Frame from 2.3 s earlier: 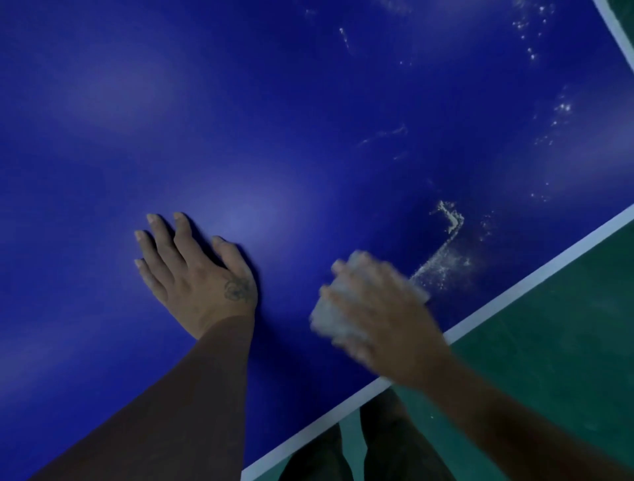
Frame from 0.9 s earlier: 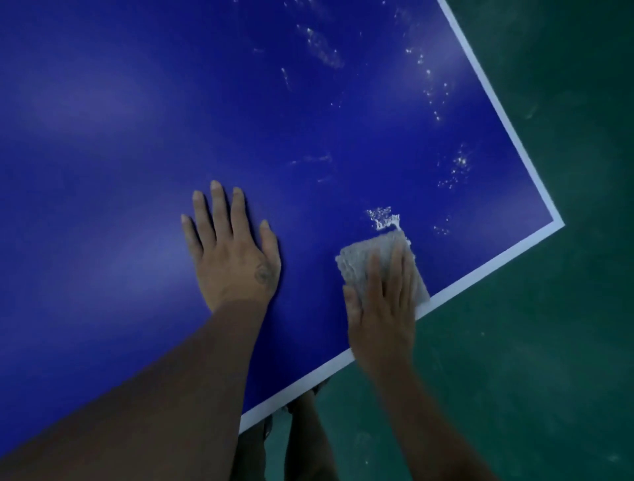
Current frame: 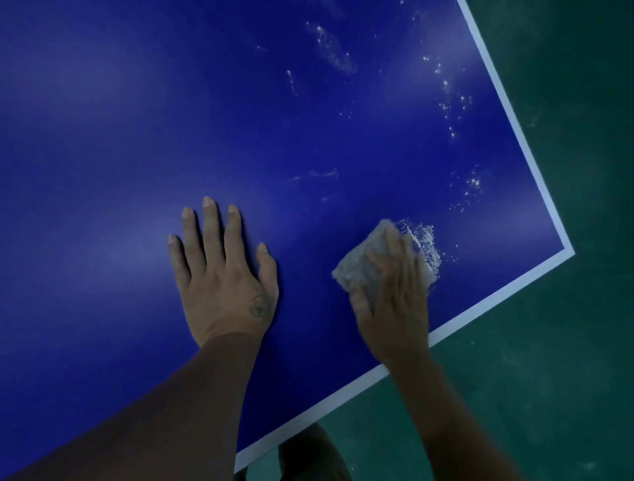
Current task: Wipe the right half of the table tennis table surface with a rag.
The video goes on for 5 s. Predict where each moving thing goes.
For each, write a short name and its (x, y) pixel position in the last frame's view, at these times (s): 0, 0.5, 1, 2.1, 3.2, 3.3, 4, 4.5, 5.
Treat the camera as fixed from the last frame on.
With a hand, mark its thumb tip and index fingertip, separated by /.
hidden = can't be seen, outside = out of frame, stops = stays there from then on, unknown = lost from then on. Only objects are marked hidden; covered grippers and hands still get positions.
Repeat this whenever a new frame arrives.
light grey folded rag: (384, 266) (375, 267) (353, 213) (292, 176) outside (203, 12) outside outside outside
left hand: (258, 244)/(220, 208) (257, 244)/(220, 208) (240, 241)/(207, 206) (205, 164)/(172, 129) (200, 171)/(174, 137) stops
right hand: (356, 280)/(382, 238) (353, 277)/(355, 242) (330, 233)/(336, 180) (279, 209)/(258, 155) (211, 4)/outside (178, 33)/outside outside (231, 12)/outside (285, 6)/outside

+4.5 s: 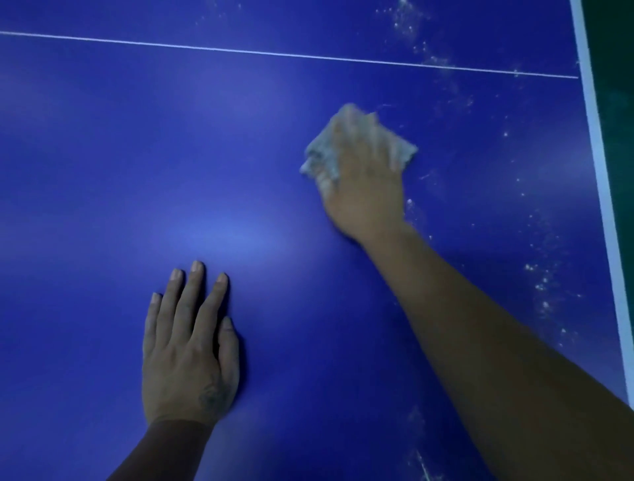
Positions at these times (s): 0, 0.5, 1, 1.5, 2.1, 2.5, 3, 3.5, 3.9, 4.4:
light grey folded rag: (357, 152) (419, 169) (340, 147) (417, 161) (320, 159) (400, 199) (380, 245) (394, 292) (435, 341) (336, 413)
right hand: (323, 165)/(345, 115) (380, 172)/(417, 135) (302, 150)/(331, 95) (382, 148)/(442, 121) (280, 158)/(330, 118) (357, 198)/(406, 161) (341, 240)/(392, 205) (354, 294)/(399, 251) (393, 322)/(449, 299) (294, 422)/(327, 365)

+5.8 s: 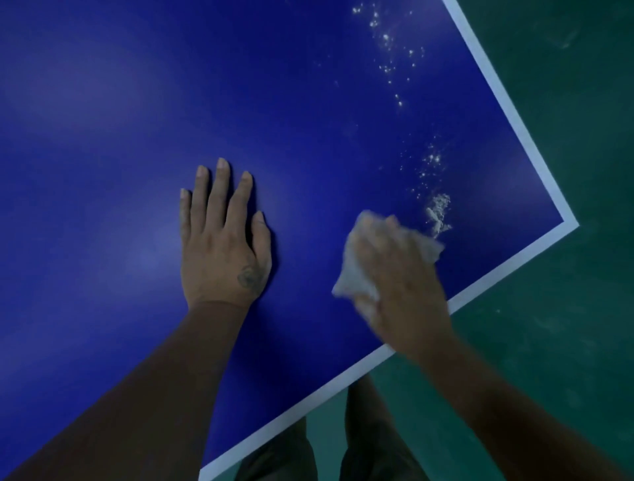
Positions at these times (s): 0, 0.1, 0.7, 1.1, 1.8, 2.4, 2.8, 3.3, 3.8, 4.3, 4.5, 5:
light grey folded rag: (384, 262) (413, 233) (436, 257) (468, 245) (532, 194) (528, 149) (468, 185) (417, 243) (463, 212) (529, 227) (528, 163) (434, 244)
left hand: (253, 209)/(235, 170) (254, 209)/(236, 170) (300, 200)/(268, 169) (318, 199)/(283, 168) (314, 200)/(285, 168) stops
right hand: (354, 287)/(360, 229) (376, 244)/(401, 196) (409, 274)/(421, 219) (434, 267)/(451, 211) (495, 213)/(517, 163) (494, 155)/(529, 112) (437, 218)/(447, 155) (401, 284)/(385, 226) (437, 240)/(440, 186) (498, 239)/(516, 198) (494, 168)/(518, 129) (412, 279)/(405, 224)

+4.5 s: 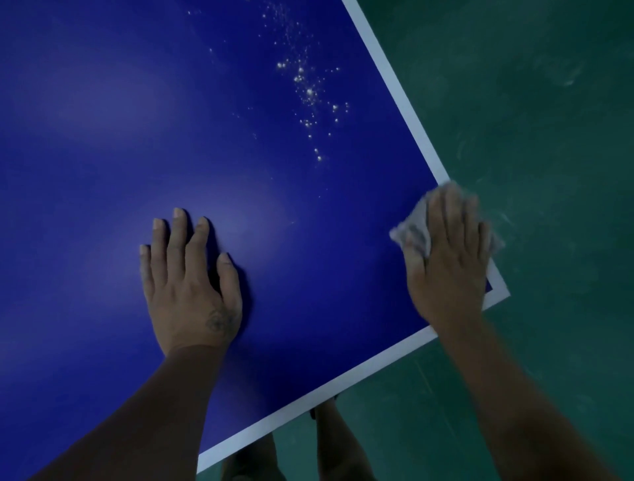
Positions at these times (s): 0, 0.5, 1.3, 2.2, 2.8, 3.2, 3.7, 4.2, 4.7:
light grey folded rag: (447, 229) (348, 305) (293, 233) (354, 146) (363, 117) (352, 118) (326, 128) (275, 107) (339, 17)
left hand: (214, 253)/(190, 221) (215, 256)/(189, 221) (210, 256)/(190, 222) (213, 259)/(193, 224) (208, 258)/(189, 224) (202, 243)/(180, 216) (195, 140)/(164, 127) (194, 154)/(163, 127) (197, 148)/(164, 125)
right hand: (410, 232)/(441, 191) (324, 338)/(316, 281) (275, 271)/(254, 209) (326, 178)/(327, 117) (333, 138)/(340, 81) (326, 148)/(328, 83) (313, 169)/(289, 106) (271, 146)/(234, 86) (310, 32)/outside

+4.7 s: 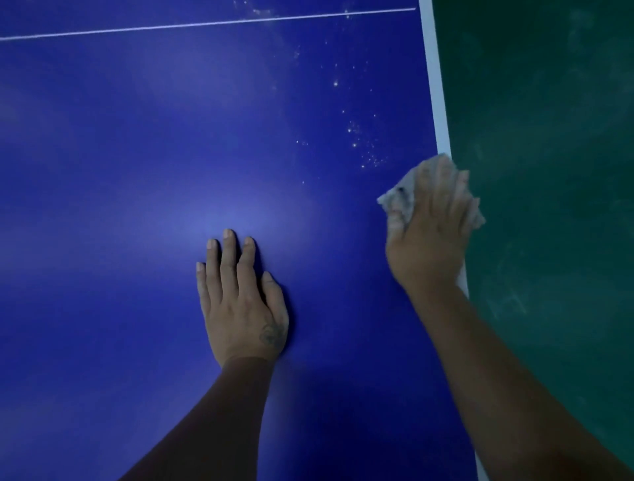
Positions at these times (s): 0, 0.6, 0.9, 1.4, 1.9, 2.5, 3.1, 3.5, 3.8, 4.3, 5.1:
light grey folded rag: (432, 199) (370, 208) (325, 196) (378, 124) (258, 91) (241, 63) (330, 215) (356, 65) (408, 44) (432, 170) (434, 405)
left hand: (258, 272)/(238, 239) (245, 224)/(216, 195) (246, 226)/(217, 195) (246, 228)/(218, 196) (247, 231)/(219, 199) (248, 231)/(218, 198) (246, 232)/(218, 198) (246, 230)/(219, 196) (247, 231)/(220, 196) (249, 227)/(222, 198) (360, 418)/(369, 374)
right hand: (400, 202)/(435, 160) (344, 239)/(344, 182) (302, 232)/(299, 167) (340, 149)/(365, 93) (236, 123)/(231, 64) (217, 93)/(210, 36) (314, 253)/(302, 190) (322, 89)/(329, 42) (373, 61)/(391, 12) (399, 179)/(426, 139) (398, 408)/(429, 368)

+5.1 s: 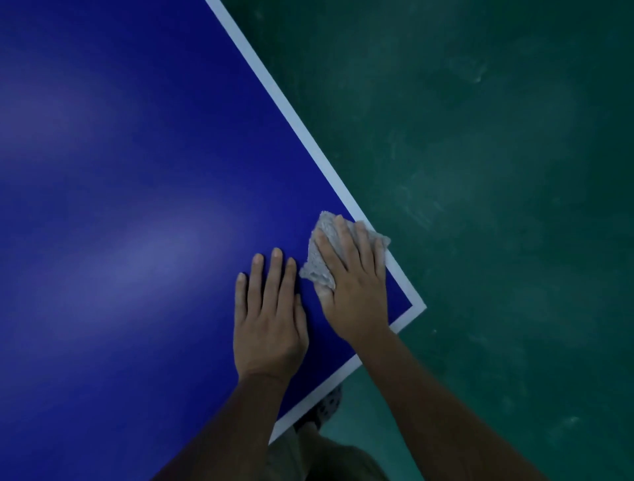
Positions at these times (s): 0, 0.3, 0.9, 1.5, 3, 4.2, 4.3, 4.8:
light grey folded rag: (343, 254) (389, 300) (362, 273) (281, 149) outside outside outside outside
left hand: (291, 296)/(280, 260) (294, 296)/(282, 261) (280, 270)/(255, 245) (263, 229)/(233, 209) (97, 42)/(45, 57) (35, 26)/(5, 60) stops
right hand: (321, 274)/(325, 229) (366, 314)/(372, 276) (360, 304)/(333, 262) (287, 185)/(251, 146) outside outside outside outside

